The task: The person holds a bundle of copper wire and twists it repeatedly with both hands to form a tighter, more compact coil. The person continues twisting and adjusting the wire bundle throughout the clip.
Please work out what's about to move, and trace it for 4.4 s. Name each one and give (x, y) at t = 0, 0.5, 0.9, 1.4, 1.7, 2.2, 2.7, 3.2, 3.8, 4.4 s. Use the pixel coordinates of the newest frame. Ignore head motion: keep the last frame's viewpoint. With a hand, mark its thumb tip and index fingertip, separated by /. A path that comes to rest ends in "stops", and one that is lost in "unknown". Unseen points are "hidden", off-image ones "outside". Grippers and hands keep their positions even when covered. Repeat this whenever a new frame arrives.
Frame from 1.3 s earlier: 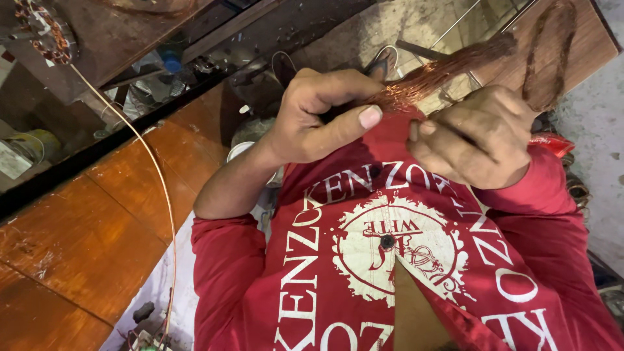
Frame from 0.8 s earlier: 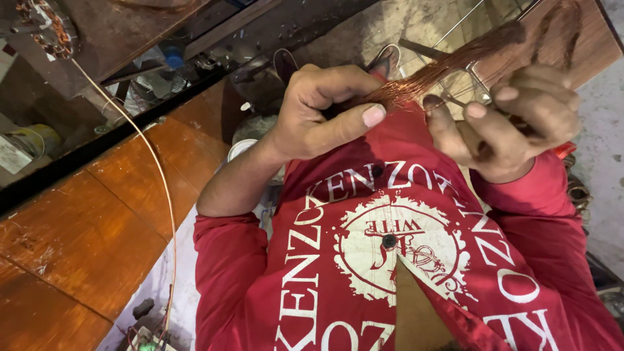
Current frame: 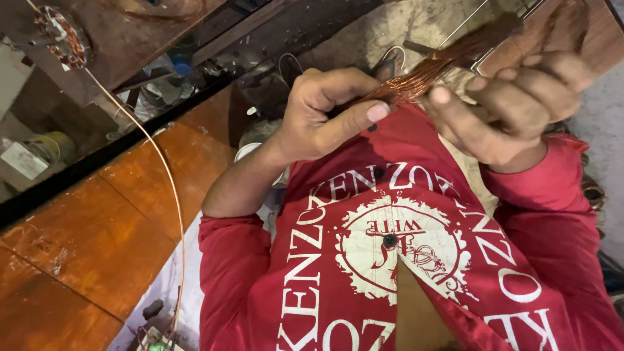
copper wire coil bundle: (435, 64) (423, 58) (427, 67) (422, 56) (430, 51) (413, 37) (412, 34) (412, 38) (406, 72) (407, 48)
left hand: (378, 108)/(384, 100) (367, 100)/(369, 101) (376, 100)/(372, 107) (369, 90)/(368, 102) (376, 86)/(375, 97) (361, 74)/(363, 88) (365, 76)/(365, 88) (365, 83)/(376, 87) (381, 108)/(376, 100) (369, 85)/(366, 90)
right hand: (439, 104)/(445, 100) (479, 86)/(504, 64) (442, 107)/(465, 66) (472, 78)/(484, 55) (423, 91)/(445, 78) (482, 65)/(494, 63) (420, 99)/(429, 86) (427, 115)/(466, 71) (430, 108)/(444, 56) (481, 79)/(509, 46)

